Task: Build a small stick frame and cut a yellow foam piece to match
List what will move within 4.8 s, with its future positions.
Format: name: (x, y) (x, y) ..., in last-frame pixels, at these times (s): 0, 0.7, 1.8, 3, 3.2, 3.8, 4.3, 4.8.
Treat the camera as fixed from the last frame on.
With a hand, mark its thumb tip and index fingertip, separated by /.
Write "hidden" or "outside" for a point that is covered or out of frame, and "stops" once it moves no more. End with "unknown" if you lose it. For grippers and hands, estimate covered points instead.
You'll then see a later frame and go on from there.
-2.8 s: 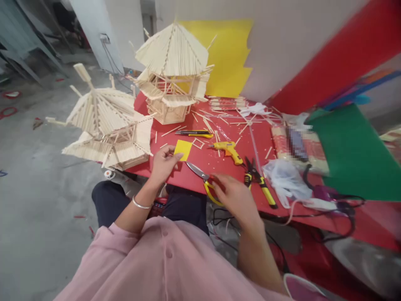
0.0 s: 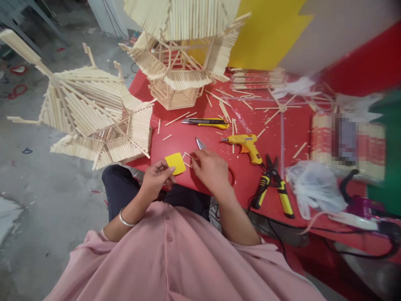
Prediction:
small yellow foam square: (175, 164) (182, 165) (181, 168) (182, 176) (178, 170) (176, 162) (177, 160) (180, 156)
small square stick frame: (187, 160) (189, 157) (183, 168) (184, 177) (179, 171) (178, 164) (178, 159) (180, 155)
left hand: (197, 170)/(187, 173) (204, 170)/(195, 173) (196, 171)/(194, 168) (193, 165)/(200, 176) (198, 165)/(196, 173) (192, 169)/(193, 170) (196, 167)/(199, 166) (196, 166)/(200, 164)
right hand: (216, 160)/(213, 158) (215, 158)/(213, 155) (211, 170)/(206, 165) (217, 180)/(205, 178) (218, 174)/(209, 165) (204, 162)/(199, 158) (202, 167)/(201, 162) (203, 167)/(201, 162)

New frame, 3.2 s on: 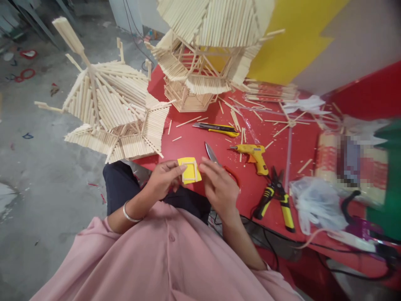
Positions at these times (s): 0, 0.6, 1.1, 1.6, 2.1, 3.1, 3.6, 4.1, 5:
small yellow foam square: (189, 170) (184, 162) (186, 160) (189, 156) (190, 157) stops
small square stick frame: (189, 171) (185, 164) (186, 159) (188, 156) hidden hidden hidden (192, 158) (192, 158)
black and yellow utility knife: (217, 128) (217, 128) (217, 128) (217, 128) (217, 128) (217, 128) (217, 128) (217, 128) (221, 144)
left hand: (209, 168)/(205, 175) (199, 171)/(200, 172) (203, 169)/(206, 168) (204, 168)/(207, 167) (233, 166)/(237, 166) (262, 144)/(259, 145) (250, 141)/(247, 142) (208, 163)/(210, 163) (205, 179)/(210, 172)
right hand: (227, 178)/(220, 168) (211, 164)/(207, 161) (209, 169)/(208, 164) (210, 169)/(208, 164) (235, 173)/(229, 167) (350, 206)/(334, 196) unknown

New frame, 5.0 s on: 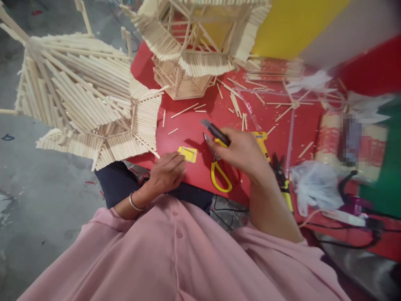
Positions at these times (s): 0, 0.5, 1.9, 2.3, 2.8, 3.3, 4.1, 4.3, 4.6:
black and yellow utility knife: (218, 135) (192, 138) (194, 137) (195, 136) (201, 135) (199, 136) (195, 138) stops
left hand: (203, 174)/(208, 166) (204, 167)/(206, 165) (203, 164)/(204, 163) (204, 164)/(203, 163) (205, 164)/(203, 164) (207, 164)/(205, 163) (206, 164)/(205, 161) (204, 166)/(204, 162) (204, 169)/(205, 164)
right hand: (232, 142)/(232, 140) (215, 150)/(213, 145) (215, 151)/(214, 148) (214, 151)/(214, 149) (217, 149)/(216, 148) (216, 151)/(215, 150) stops

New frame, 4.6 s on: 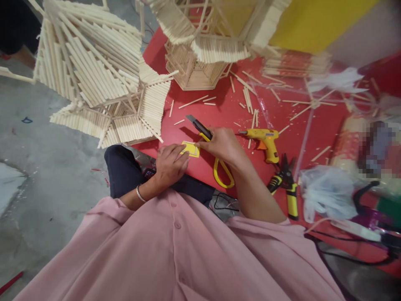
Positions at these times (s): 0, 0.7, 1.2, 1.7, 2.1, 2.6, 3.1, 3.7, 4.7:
black and yellow utility knife: (203, 130) (214, 142) (205, 148) (204, 147) (205, 147) (204, 148) (203, 148) (202, 154) (199, 167)
left hand: (207, 161)/(209, 156) (207, 161)/(210, 157) (207, 161)/(210, 157) (206, 162)/(211, 157) (206, 162)/(211, 157) (207, 162)/(211, 157) (206, 161)/(211, 156) (163, 155)/(162, 155) (129, 111)/(132, 113)
right hand: (218, 145)/(222, 144) (227, 148)/(237, 143) (232, 149)/(226, 145) (233, 149)/(226, 145) (233, 150)/(226, 146) (234, 150)/(226, 146) (230, 151)/(227, 147) (220, 159)/(220, 150) (217, 182)/(212, 174)

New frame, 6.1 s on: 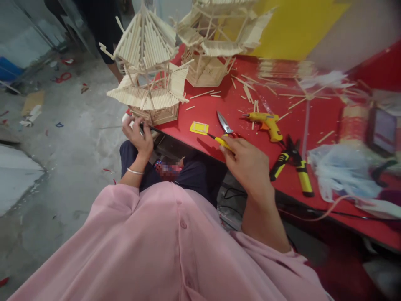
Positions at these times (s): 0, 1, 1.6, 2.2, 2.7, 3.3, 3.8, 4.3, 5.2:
black and yellow utility knife: (222, 143) (217, 130) (216, 130) (216, 128) (216, 125) (219, 127) (221, 127) (221, 126) (216, 132)
left hand: (168, 126)/(165, 122) (219, 144)/(223, 139) (220, 143)/(222, 139) (219, 143)/(222, 139) (219, 143)/(223, 140) (220, 143)/(222, 141) (219, 144)/(223, 141) (221, 146)/(221, 139) (221, 147)/(221, 140)
right hand: (243, 149)/(240, 140) (243, 129)/(237, 129) (241, 127)/(237, 129) (240, 127)/(237, 129) (244, 120)/(238, 126) (248, 123)/(244, 128) (254, 126)/(247, 129) (250, 124)/(245, 128) (241, 128)/(239, 132)

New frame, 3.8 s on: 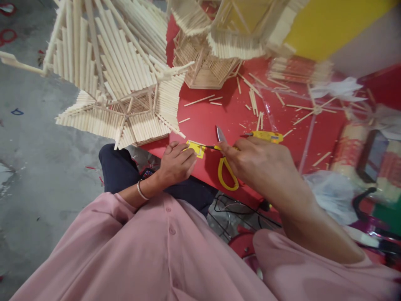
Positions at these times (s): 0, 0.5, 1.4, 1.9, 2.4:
right hand: (256, 157)/(247, 155) (252, 154)/(244, 152) (240, 156)/(236, 152) stops

